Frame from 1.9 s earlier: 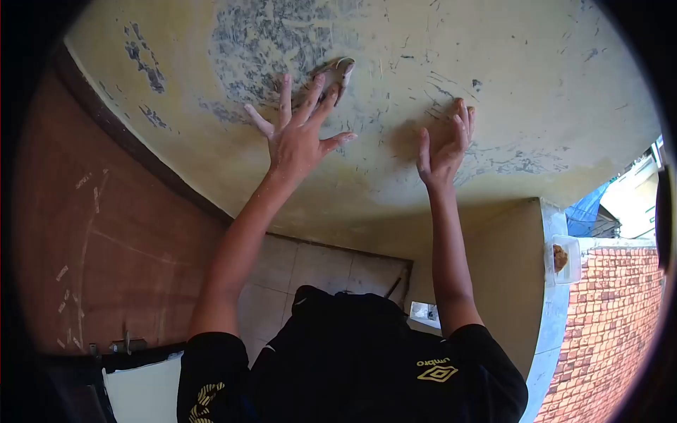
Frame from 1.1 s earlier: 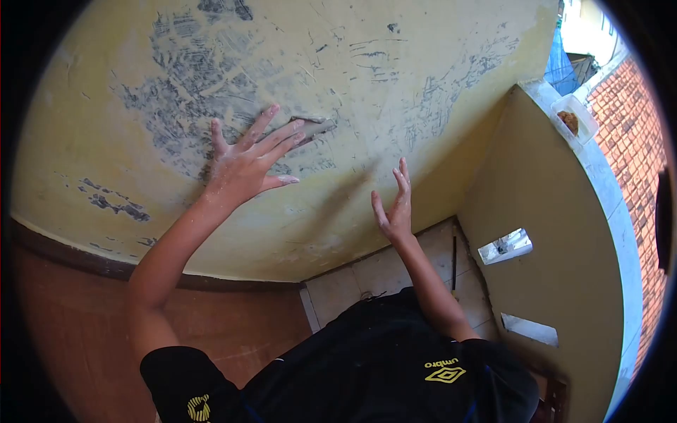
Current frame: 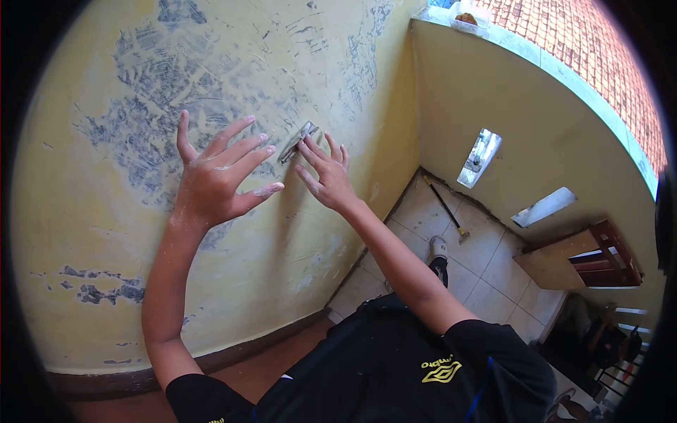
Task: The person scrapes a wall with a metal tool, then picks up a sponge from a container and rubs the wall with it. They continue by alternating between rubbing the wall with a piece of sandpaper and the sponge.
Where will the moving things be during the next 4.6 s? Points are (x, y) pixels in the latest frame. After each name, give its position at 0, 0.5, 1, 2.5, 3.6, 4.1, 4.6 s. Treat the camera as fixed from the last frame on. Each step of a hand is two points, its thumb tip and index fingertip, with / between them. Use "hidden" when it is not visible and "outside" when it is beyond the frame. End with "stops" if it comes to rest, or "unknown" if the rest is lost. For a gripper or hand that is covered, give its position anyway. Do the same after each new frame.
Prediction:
folded grey sandpaper: (297, 142) (292, 127) (294, 147) (274, 151) (283, 163) (286, 128) (293, 136)
left hand: (276, 183)/(266, 153) (266, 158)/(260, 133) (264, 149)/(255, 115) (234, 139)/(244, 114) (237, 175)/(242, 155) (242, 174)/(250, 153) (243, 170)/(252, 147)
right hand: (297, 170)/(298, 142) (288, 158)/(293, 130) (285, 174)/(292, 147) (264, 182)/(272, 160) (273, 192)/(282, 167) (267, 171)/(279, 143) (274, 173)/(288, 147)

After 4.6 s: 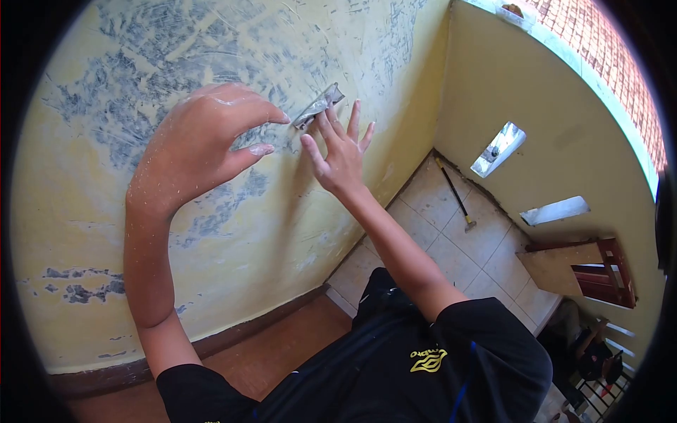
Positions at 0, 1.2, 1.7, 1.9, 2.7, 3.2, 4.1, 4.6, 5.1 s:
folded grey sandpaper: (317, 106) (322, 128) (337, 115) (307, 142) (331, 122) (308, 139) (316, 120) (333, 120) (292, 155)
left hand: (259, 146)/(274, 117) (272, 158)/(286, 131) (264, 155)/(278, 128) (267, 160)/(281, 135) (275, 154)/(294, 128) (283, 153)/(306, 131) (283, 155)/(305, 128) (281, 161)/(301, 127) (275, 159)/(294, 122)
right hand: (292, 148)/(310, 118) (311, 153)/(314, 137) (314, 143)/(324, 125) (292, 180)/(298, 153) (306, 156)/(314, 138) (307, 161)/(311, 141) (303, 152)/(308, 132) (309, 160)/(322, 134) (290, 189)/(295, 156)

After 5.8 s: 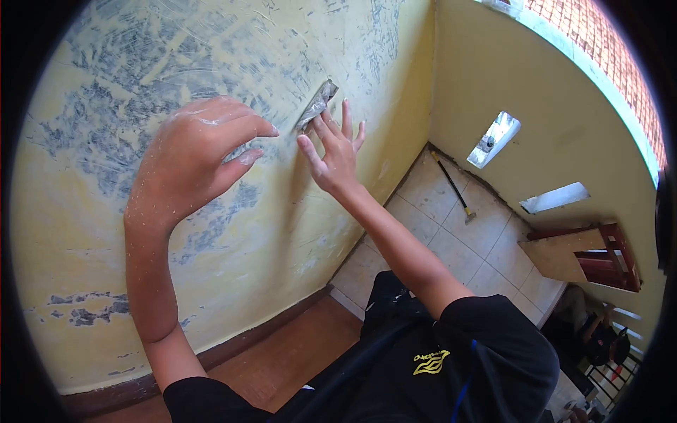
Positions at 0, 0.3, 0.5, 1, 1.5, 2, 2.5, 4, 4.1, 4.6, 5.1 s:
folded grey sandpaper: (316, 106) (303, 140) (278, 74) (283, 99) (284, 104) (248, 75) (270, 69) (290, 102) (313, 129) (314, 126) (312, 120)
left hand: (248, 151)/(261, 130) (244, 149)/(260, 127) (248, 152)/(263, 130) (229, 147)/(236, 124) (240, 189)/(239, 161) (238, 185)/(248, 166) (251, 180)/(261, 155) (255, 181)/(264, 152) (254, 180)/(263, 151) (239, 168)/(249, 145) (225, 155)/(239, 129)
right hand: (295, 140)/(308, 117) (290, 173)/(299, 143) (265, 127)/(275, 90) (276, 143)/(282, 111) (284, 143)/(286, 119) (251, 119)/(253, 90) (267, 104)/(274, 76) (284, 147)/(289, 113) (303, 157)/(310, 132) (308, 154)/(313, 131) (309, 150)/(309, 128)

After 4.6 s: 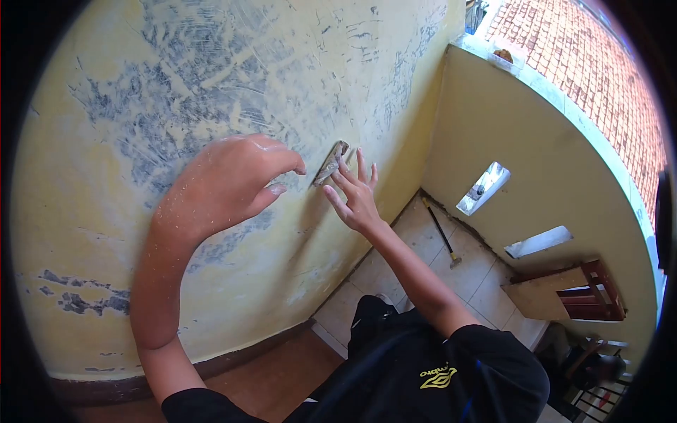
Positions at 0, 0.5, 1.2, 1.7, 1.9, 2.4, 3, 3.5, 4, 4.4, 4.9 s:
folded grey sandpaper: (330, 163) (330, 157) (328, 117) (325, 162) (327, 132) (334, 162) (323, 136) (332, 164) (352, 131) (326, 147) (320, 155)
left hand: (277, 189)/(291, 170) (269, 175)/(288, 154) (283, 179)/(302, 160) (299, 204)/(320, 181) (299, 196)/(317, 172) (297, 195)/(316, 170) (301, 198)/(321, 176) (294, 183)/(307, 165) (305, 193)/(313, 181) (302, 194)/(312, 176) (295, 190)/(312, 161)
right hand: (323, 188)/(328, 168) (324, 184)/(326, 164) (312, 150)/(319, 130) (312, 186)/(319, 165) (317, 162)/(323, 143) (326, 180)/(328, 163) (318, 165)/(320, 147) (321, 186)/(327, 168) (334, 157)/(344, 143) (312, 186)/(313, 165) (318, 180)/(318, 164)

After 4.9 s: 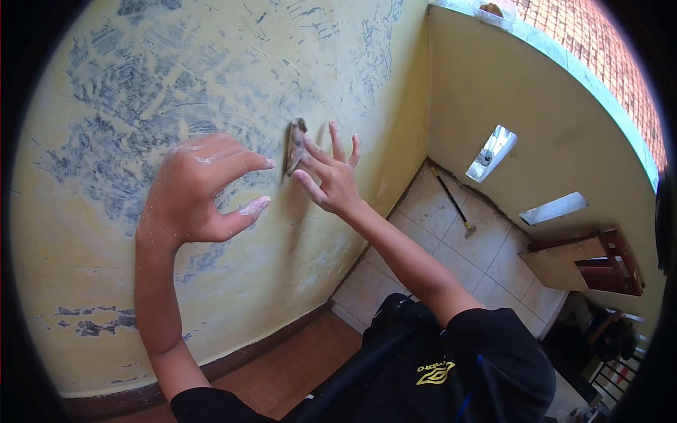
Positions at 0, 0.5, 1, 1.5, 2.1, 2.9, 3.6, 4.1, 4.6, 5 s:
folded grey sandpaper: (295, 146) (305, 154) (326, 127) (324, 117) (322, 115) (299, 137) (295, 141) (332, 118) (299, 125) (296, 132)
left hand: (251, 198)/(260, 167) (269, 184)/(274, 166) (274, 187)/(279, 172) (281, 191)/(284, 177) (275, 195)/(279, 180) (275, 194)/(280, 179) (282, 200)/(290, 185) (303, 214)/(307, 198) (314, 190)/(312, 178) (291, 211)/(287, 200)
right hand: (294, 172)/(295, 155) (307, 184)/(310, 160) (308, 159)/(313, 139) (296, 167)/(303, 143) (303, 152)/(312, 135) (286, 173)/(291, 149) (285, 180)/(289, 157) (313, 155)/(323, 134) (292, 158)/(294, 133) (299, 163)/(296, 141)

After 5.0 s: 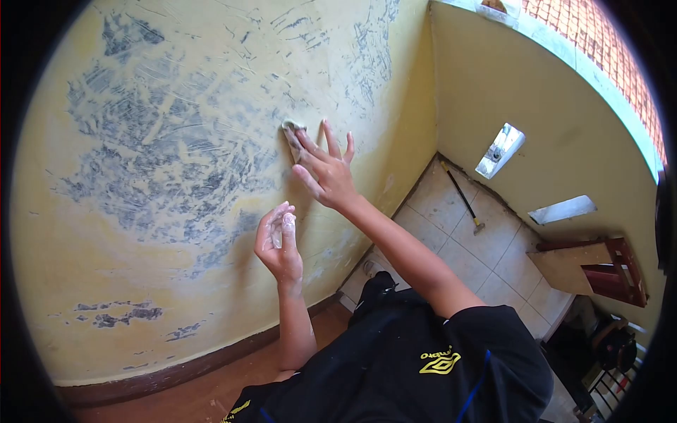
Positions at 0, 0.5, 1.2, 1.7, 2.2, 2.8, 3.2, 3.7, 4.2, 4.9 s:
folded grey sandpaper: (293, 139) (332, 173) (389, 209) (385, 187) (412, 124) (440, 122) (440, 118) (447, 120) (446, 115) (372, 124)
orange-brown sponge: (494, 5) (494, 5) (494, 5) (494, 5) (494, 5) (482, 4) outside outside outside (389, 132)
left hand: (287, 215)/(284, 205) (319, 229)/(322, 219) (369, 212)/(375, 208) (364, 177)/(370, 176) (395, 125)/(401, 124) (424, 126)/(428, 124) (423, 121)/(430, 115) (431, 123)/(438, 113) (427, 119)/(435, 109) (368, 142)/(374, 142)
right hand: (296, 169)/(294, 147) (342, 176)/(334, 178) (409, 210)/(397, 211) (420, 186)/(403, 193) (512, 38)/(511, 38) (484, 15)/(483, 10) outside outside outside (374, 131)/(386, 124)

